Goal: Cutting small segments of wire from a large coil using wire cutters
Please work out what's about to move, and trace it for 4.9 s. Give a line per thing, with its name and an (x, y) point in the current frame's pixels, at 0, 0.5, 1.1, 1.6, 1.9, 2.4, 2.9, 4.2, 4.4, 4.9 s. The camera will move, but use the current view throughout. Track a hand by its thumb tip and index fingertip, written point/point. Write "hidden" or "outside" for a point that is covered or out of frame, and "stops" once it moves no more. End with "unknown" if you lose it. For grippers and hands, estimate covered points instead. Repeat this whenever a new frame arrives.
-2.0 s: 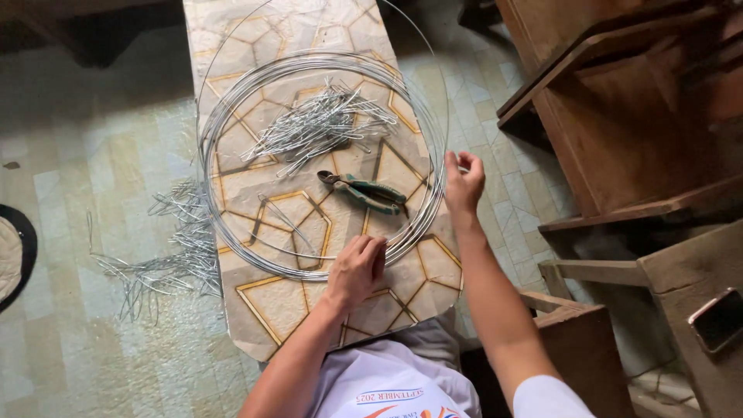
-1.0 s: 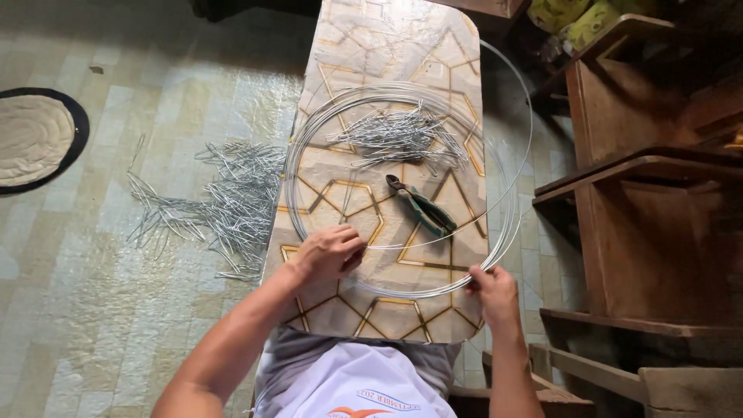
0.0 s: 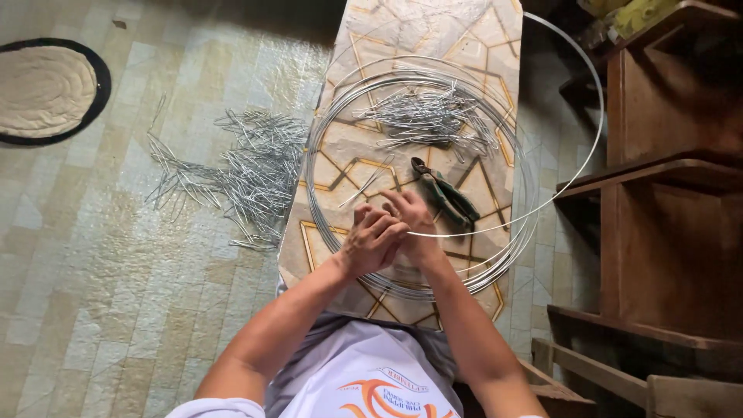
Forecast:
large coil of silver wire: (418, 186) (414, 180) (419, 179) (422, 181) (419, 179) (420, 177) (420, 178) (409, 178) (410, 173) (415, 175)
green-handled wire cutters: (443, 193) (443, 193) (443, 193) (443, 193) (443, 193) (443, 193) (443, 193) (457, 262) (450, 273) (456, 269)
left hand: (402, 236)/(410, 228) (397, 235)/(405, 227) (399, 236)/(409, 228) (406, 234)/(413, 227) (412, 230)/(416, 229) (417, 230)/(417, 229) (422, 231)/(423, 231) (412, 227)/(414, 221) stops
right hand: (388, 208)/(389, 194) (391, 171)/(385, 170) (415, 163)/(414, 158) (414, 202)/(408, 195) (442, 239)/(442, 227) (442, 234)/(441, 232) (437, 235)/(436, 233) (467, 268)/(471, 285) (467, 283)/(459, 291) (468, 287)/(465, 300)

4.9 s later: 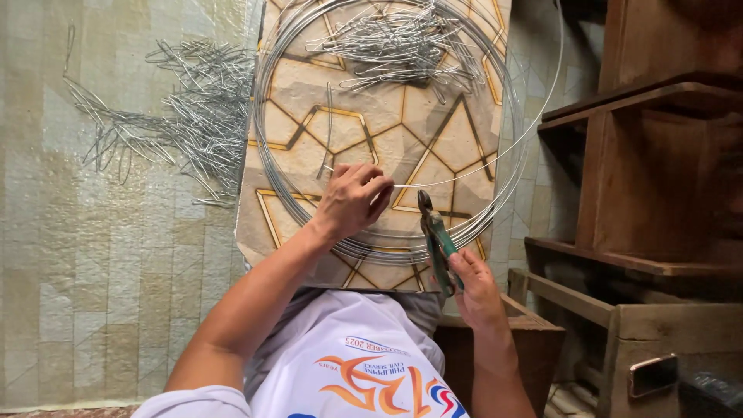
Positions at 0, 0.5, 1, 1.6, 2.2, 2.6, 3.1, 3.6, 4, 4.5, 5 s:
large coil of silver wire: (387, 125) (386, 125) (385, 125) (384, 122) (394, 137) (395, 138) (403, 149) (407, 151) (404, 152) (400, 151) (396, 145)
green-handled wire cutters: (437, 238) (437, 238) (430, 237) (431, 233) (454, 245) (459, 255) (459, 249) (464, 244) (461, 252) (454, 250) (448, 242)
left hand: (392, 188)/(390, 187) (392, 189)/(391, 185) (392, 188)/(390, 186) (391, 191)/(388, 190) (392, 195)/(393, 191) (393, 198)/(395, 192) (396, 195)/(394, 195) (407, 200)/(413, 187) (441, 188)/(436, 182) (440, 189)/(432, 189) (436, 187)/(427, 190)
right hand: (450, 252)/(446, 267) (451, 251)/(448, 266) (443, 248)/(440, 266) (439, 256)/(444, 241) (429, 249)/(429, 250) (422, 255)/(436, 256) (414, 248)/(429, 256) (415, 239)/(431, 252) (415, 241)/(429, 248) stops

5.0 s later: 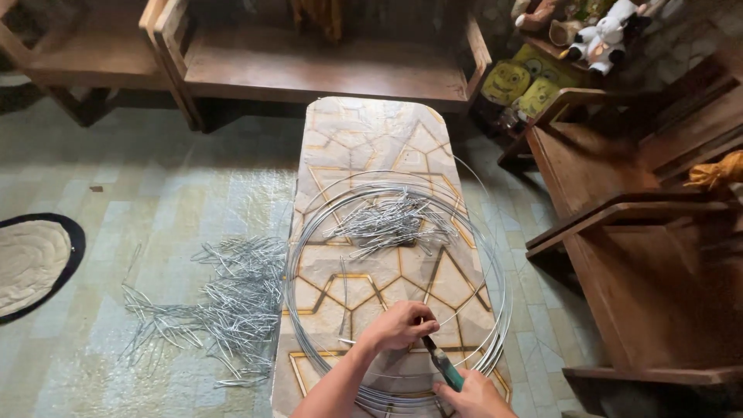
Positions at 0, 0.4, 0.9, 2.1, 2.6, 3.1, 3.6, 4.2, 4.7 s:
large coil of silver wire: (396, 296) (390, 293) (386, 289) stops
right hand: (436, 386)/(444, 389) (448, 396)/(456, 401) (448, 401)/(458, 405) (431, 391)/(452, 408) (429, 391)/(445, 401) (434, 393)/(447, 402) (429, 396)/(445, 403) (429, 395)/(451, 407) (425, 394)/(454, 412)

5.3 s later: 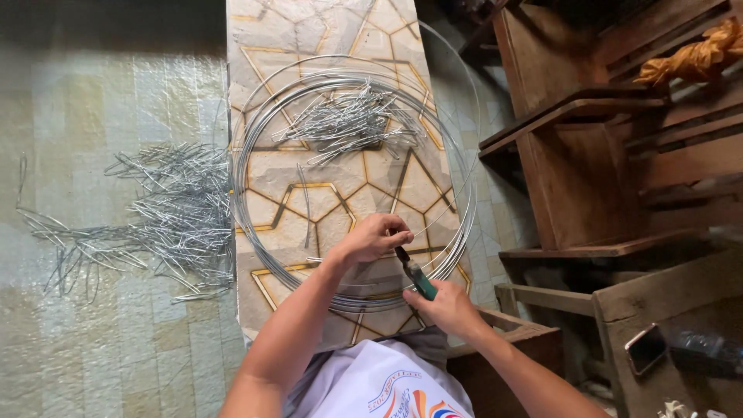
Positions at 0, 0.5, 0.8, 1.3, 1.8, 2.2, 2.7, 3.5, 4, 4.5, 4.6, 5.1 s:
short straight wire segment: (306, 207) (306, 207) (306, 207) (306, 207) (306, 207) (306, 207) (306, 207) (306, 207) (323, 204) (342, 202) (346, 201) (369, 205)
short slightly curved wire segment: hidden hidden hidden hidden (343, 275) (343, 275) (343, 275) (342, 268) (330, 157) (338, 155) stops
left hand: (409, 240)/(409, 242) (409, 238)/(407, 240) (409, 237)/(407, 239) (409, 236)/(406, 239) (407, 239)/(405, 242) (410, 235)/(405, 228) (580, 368)/(573, 359) (328, 261)/(328, 258) (320, 156)/(309, 148) (319, 180)/(314, 169) (326, 189)/(319, 183) (347, 210)/(344, 203)
right hand: (403, 295)/(426, 308) (406, 287)/(429, 302) (403, 289)/(427, 302) (413, 301)/(433, 301) (440, 243)/(443, 243) (437, 206)/(435, 208) (437, 210)/(433, 213) (440, 208)/(435, 212) (440, 209)/(437, 215) (439, 209)/(434, 214) (439, 208)/(434, 213) (430, 204)/(428, 205)

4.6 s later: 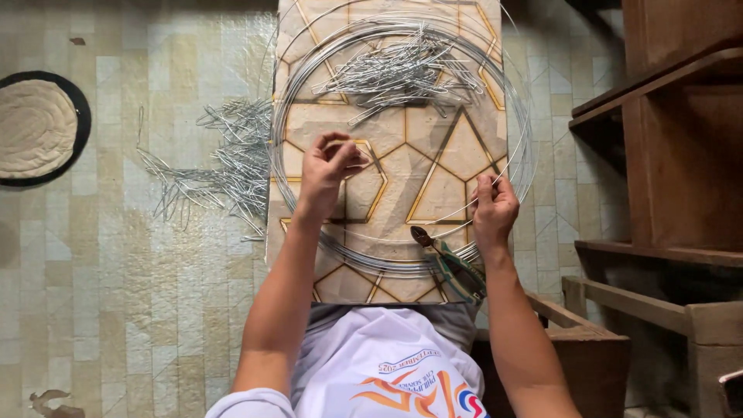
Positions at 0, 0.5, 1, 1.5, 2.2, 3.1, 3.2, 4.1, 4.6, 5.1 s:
short straight wire segment: (371, 157) (400, 163) (416, 176) (423, 185) (421, 184) (412, 177) (412, 178) (411, 177) (413, 180) (406, 181)
left hand: (353, 142)/(349, 136) (375, 166)/(374, 160) (381, 178)/(383, 169) (384, 189)/(389, 178) (387, 192)/(389, 182) (373, 172)/(374, 166) (373, 173)/(373, 167) (371, 174)/(372, 168) (371, 174)/(374, 167) (367, 172)/(376, 163)
right hand: (484, 175)/(479, 180) (475, 169)/(473, 170) (462, 175)/(456, 175) (462, 178)/(462, 177) (458, 177)/(453, 175) (443, 180)/(443, 167) (444, 179)/(444, 167) (453, 178)/(452, 171) (455, 181)/(453, 177) (445, 185)/(445, 181)

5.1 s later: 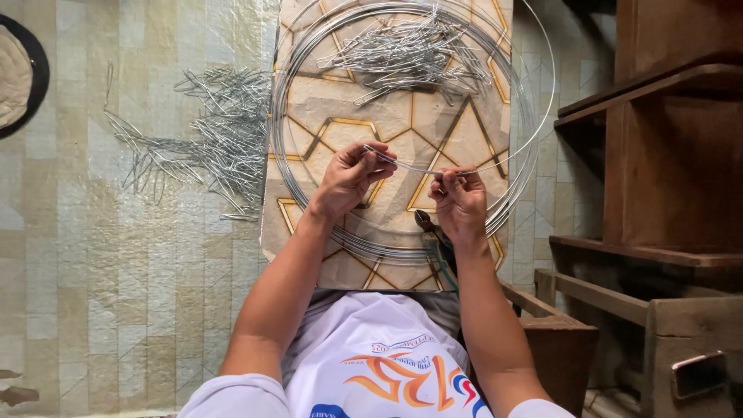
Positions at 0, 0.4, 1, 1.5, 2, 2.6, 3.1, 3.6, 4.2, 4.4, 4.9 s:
green-handled wire cutters: (440, 246) (440, 246) (440, 246) (440, 246) (440, 246) (440, 246) (440, 246) (440, 246) (442, 244) (441, 245) (455, 245)
left hand: (374, 155)/(384, 146) (390, 168)/(398, 159) (392, 171)/(399, 162) (390, 167)/(398, 159) (393, 171)/(400, 162) (392, 167)/(399, 162) (393, 167)/(399, 162) (390, 165)/(394, 161) (388, 163)/(394, 158) stops
right hand: (451, 174)/(451, 170) (443, 174)/(444, 171) (441, 175)/(441, 171) (462, 171)/(460, 169) (462, 170)/(461, 168) (459, 171)/(457, 171) (459, 169)/(458, 171) (493, 170)/(488, 178) (442, 264)/(461, 252) (435, 278)/(455, 255) (461, 264)/(460, 262)

